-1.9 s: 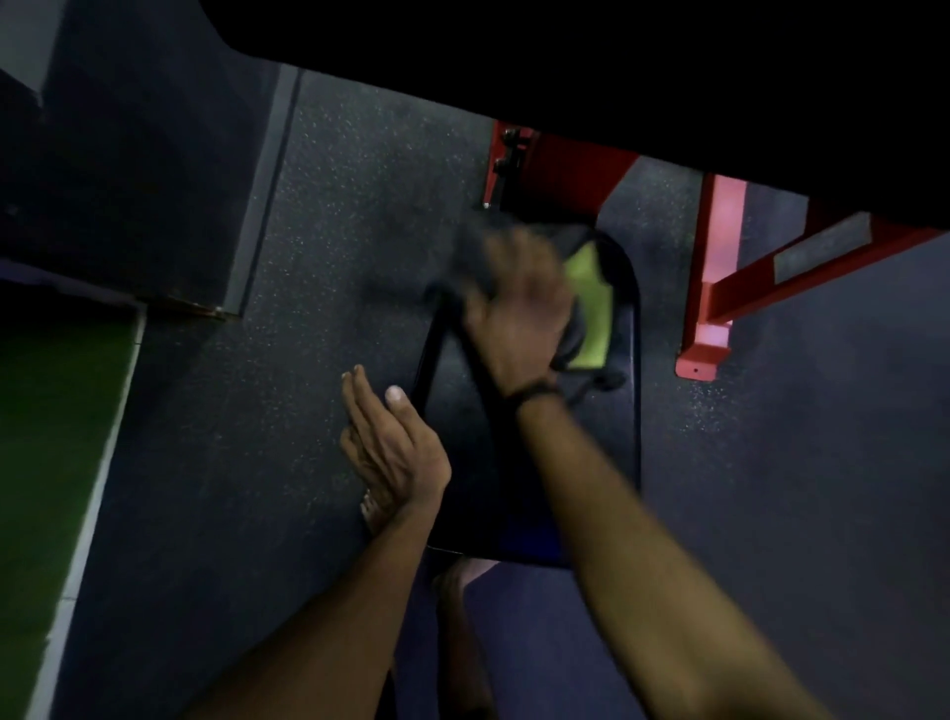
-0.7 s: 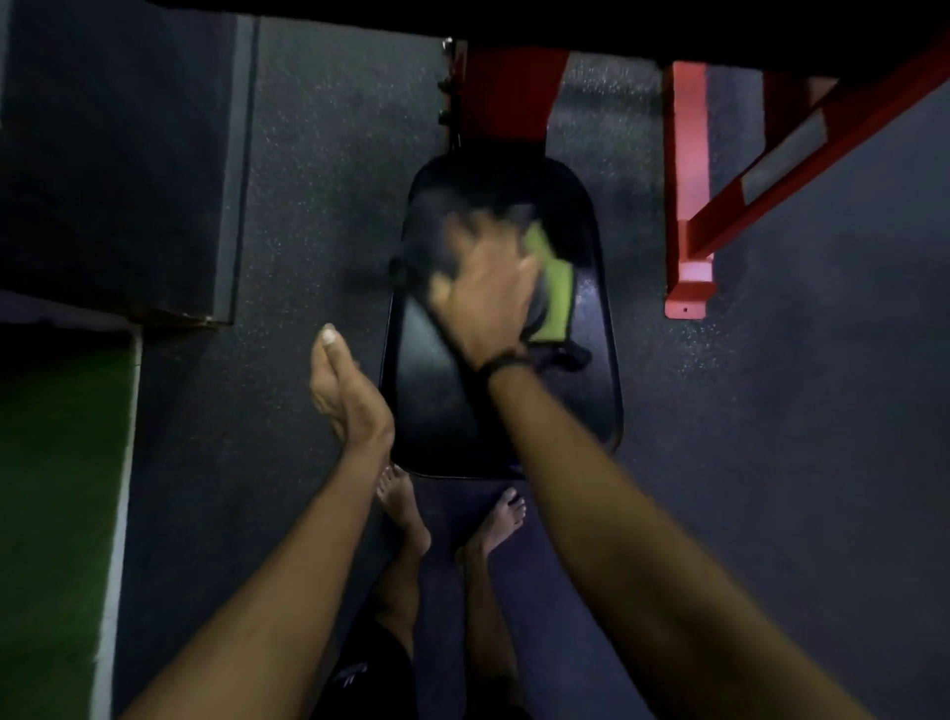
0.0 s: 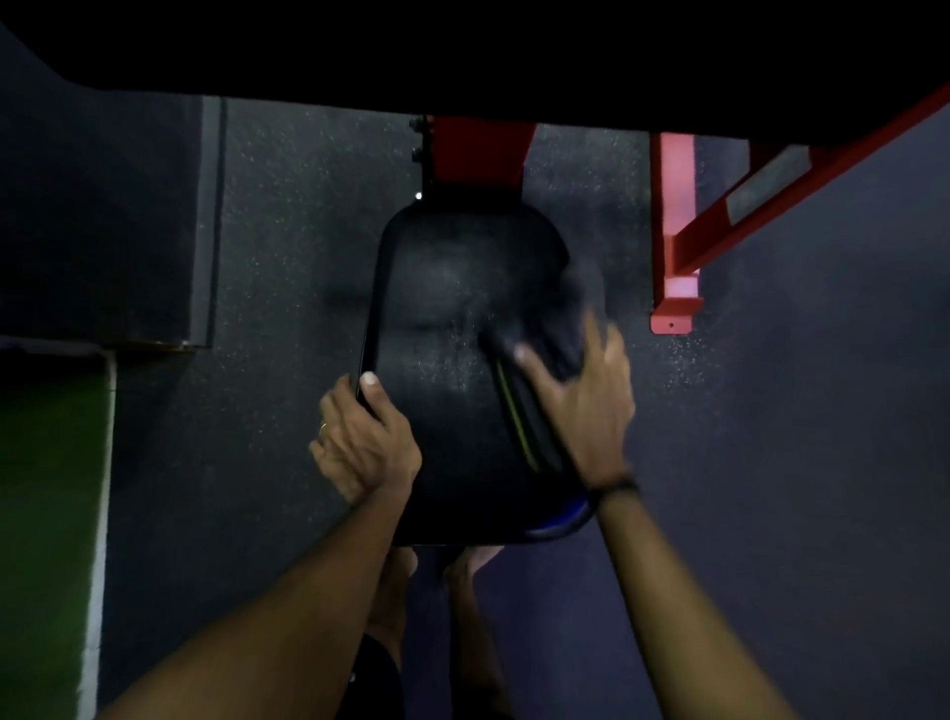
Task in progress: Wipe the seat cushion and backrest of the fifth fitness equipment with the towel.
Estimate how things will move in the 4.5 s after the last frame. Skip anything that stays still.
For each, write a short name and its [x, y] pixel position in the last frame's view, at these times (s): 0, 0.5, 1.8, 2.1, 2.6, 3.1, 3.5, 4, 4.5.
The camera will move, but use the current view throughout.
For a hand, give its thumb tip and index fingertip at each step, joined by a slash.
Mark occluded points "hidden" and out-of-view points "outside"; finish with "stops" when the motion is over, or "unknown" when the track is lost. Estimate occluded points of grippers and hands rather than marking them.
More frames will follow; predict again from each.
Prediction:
dark gray and green towel: [546, 371] [528, 286] [466, 245] [426, 236] [438, 488] [552, 425] [537, 474] [518, 346] [474, 253]
left hand: [367, 375]/[356, 381] [368, 377]/[359, 384] [361, 378]/[338, 372] [345, 382]/[295, 367] [260, 395]/[240, 381] [367, 394]/[343, 376] [361, 392]/[333, 375] [364, 393]/[336, 373] [361, 396]/[329, 370]
right hand: [521, 347]/[589, 297] [503, 211]/[559, 216] [350, 225]/[400, 215] [342, 289]/[369, 255] [406, 552]/[372, 525] [522, 393]/[538, 347] [487, 486]/[495, 439] [481, 347]/[495, 305] [408, 215]/[433, 187]

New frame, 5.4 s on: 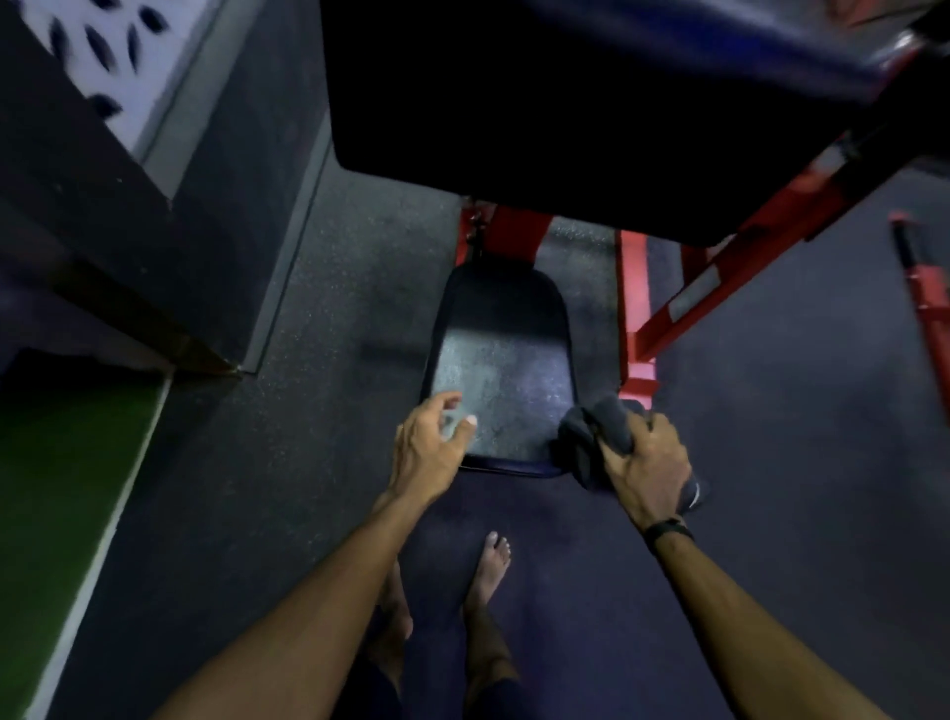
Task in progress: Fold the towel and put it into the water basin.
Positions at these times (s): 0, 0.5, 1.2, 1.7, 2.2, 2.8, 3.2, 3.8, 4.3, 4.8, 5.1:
dark gray and green towel: [612, 445] [787, 544] outside hidden hidden hidden hidden hidden hidden hidden hidden
left hand: [474, 419]/[464, 399] [801, 560]/[814, 496] unknown
right hand: [602, 431]/[619, 432] [853, 491]/[897, 471] unknown

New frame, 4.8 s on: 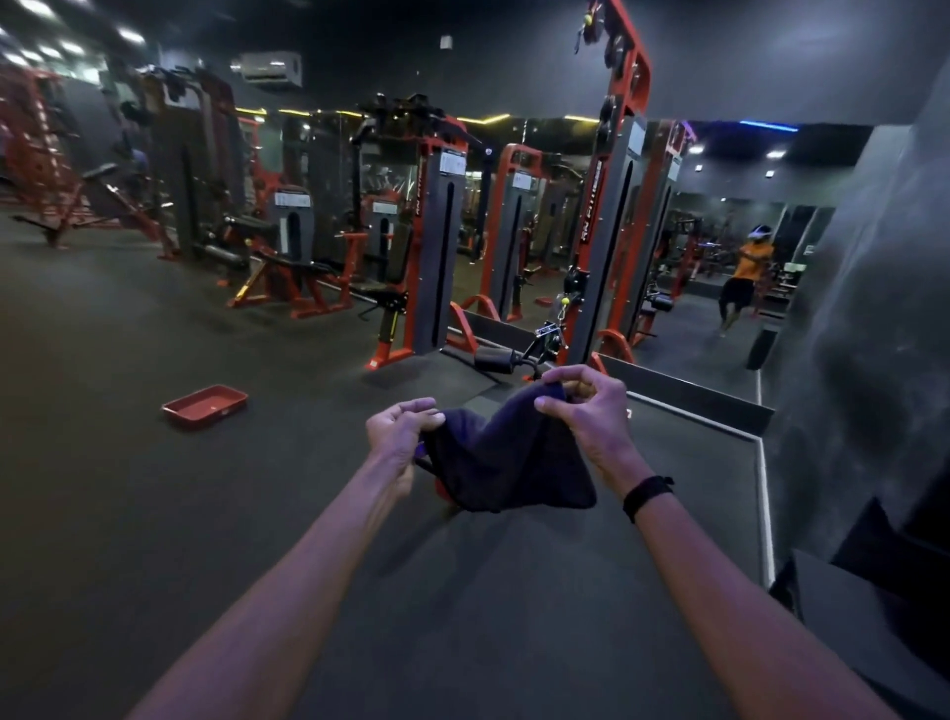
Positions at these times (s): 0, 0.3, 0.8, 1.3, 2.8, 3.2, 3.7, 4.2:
dark gray and green towel: [512, 453] [489, 436] [480, 346] [466, 340] [464, 342] [463, 338] [383, 316] [327, 290]
left hand: [442, 424]/[436, 405] [435, 401]/[426, 384] [444, 343]/[441, 328] [434, 321]/[432, 309] [443, 336]/[447, 331] [444, 332]/[445, 327] [359, 314]/[358, 309] [302, 285]/[299, 282]
right hand: [535, 405]/[543, 381] [505, 378]/[511, 362] [491, 311]/[500, 298] [502, 315]/[502, 309] [483, 341]/[489, 337] [482, 335]/[486, 330] [398, 313]/[403, 307] [337, 286]/[342, 284]

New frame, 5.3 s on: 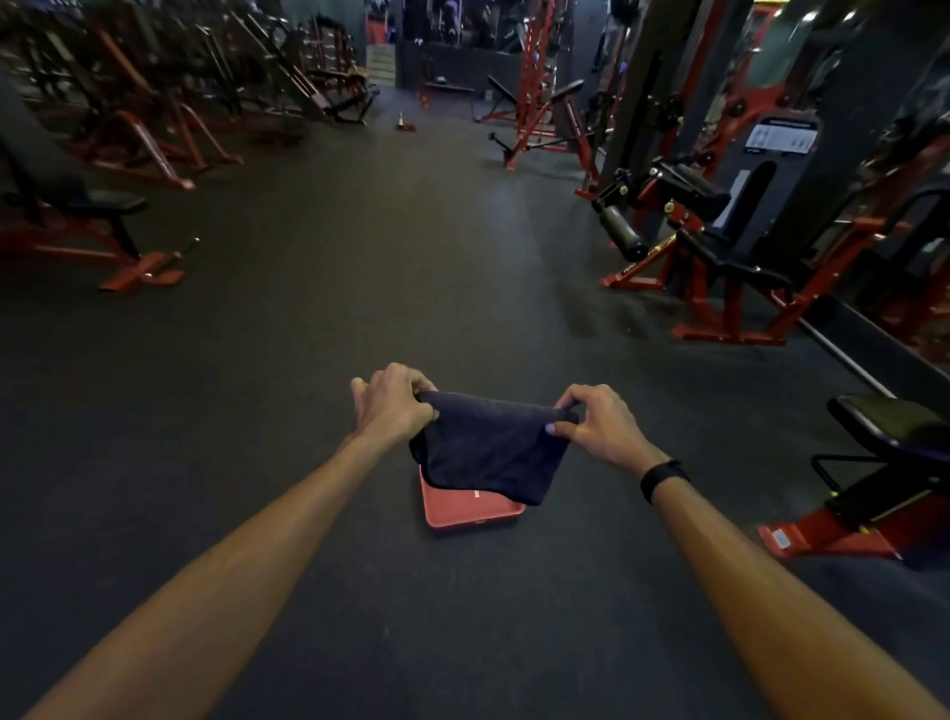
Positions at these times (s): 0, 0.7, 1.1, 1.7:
dark gray and green towel: [490, 445] [519, 337] [504, 312] [473, 366]
left hand: [433, 406]/[435, 394] [483, 329]/[483, 319] [470, 301]/[472, 292] [468, 326]/[461, 325]
right hand: [542, 429]/[558, 420] [551, 334]/[557, 324] [533, 302]/[537, 293] [526, 330]/[529, 326]

